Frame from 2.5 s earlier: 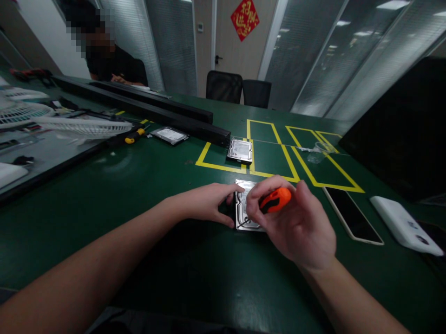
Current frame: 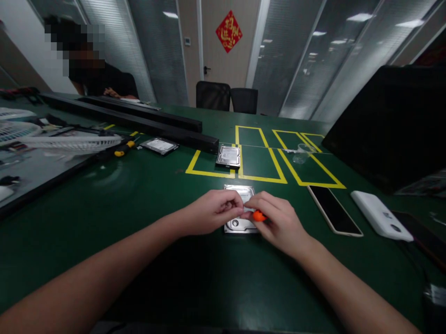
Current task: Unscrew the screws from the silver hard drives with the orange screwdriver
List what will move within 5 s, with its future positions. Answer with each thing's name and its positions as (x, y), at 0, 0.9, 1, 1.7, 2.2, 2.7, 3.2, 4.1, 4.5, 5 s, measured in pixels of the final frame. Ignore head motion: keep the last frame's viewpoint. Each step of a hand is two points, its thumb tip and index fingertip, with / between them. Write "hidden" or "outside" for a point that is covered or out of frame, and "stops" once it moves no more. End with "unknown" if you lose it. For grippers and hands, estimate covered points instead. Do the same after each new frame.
orange and black screwdriver: (258, 215) (256, 221) (266, 217) (274, 228) (272, 227) (270, 226) (269, 226) (270, 227) (271, 228) (312, 199)
left hand: (243, 211)/(238, 214) (240, 209)/(238, 214) (236, 203)/(234, 208) (215, 183)/(211, 187) (215, 184)/(211, 188) (215, 184)/(212, 188) (215, 184)/(212, 188) (215, 185)/(212, 189) (215, 185)/(212, 188) (213, 203)/(222, 192)
right hand: (248, 215)/(245, 212) (250, 219)/(245, 217) (256, 218)/(251, 217) (272, 236)/(265, 238) (271, 237)/(265, 237) (269, 235)/(263, 236) (269, 236)/(264, 237) (271, 236)/(267, 239) (271, 237)/(268, 240) (335, 180)/(306, 198)

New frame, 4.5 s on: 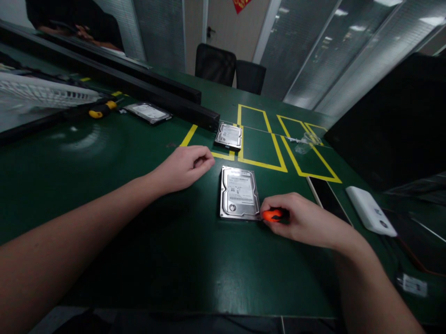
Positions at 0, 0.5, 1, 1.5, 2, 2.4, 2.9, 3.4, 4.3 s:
orange and black screwdriver: (271, 215) (339, 189) (327, 192) (321, 193) (308, 194) (305, 195) (307, 195) stops
left hand: (215, 163)/(209, 167) (209, 183)/(221, 173) (215, 195)/(231, 178) stops
right hand: (270, 225)/(267, 227) (378, 168)/(333, 188) (350, 174)/(328, 197) (351, 173)/(323, 196) (334, 183)/(313, 184) (328, 183)/(310, 186) (326, 184)/(313, 185) (332, 185)/(315, 183) (330, 186)/(316, 185)

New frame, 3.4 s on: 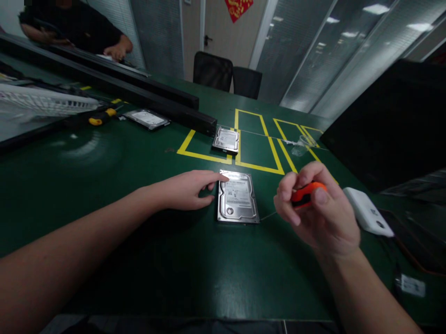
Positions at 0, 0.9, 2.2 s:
right hand: (321, 188)/(305, 185) (319, 188)/(307, 187) (329, 188)/(306, 197)

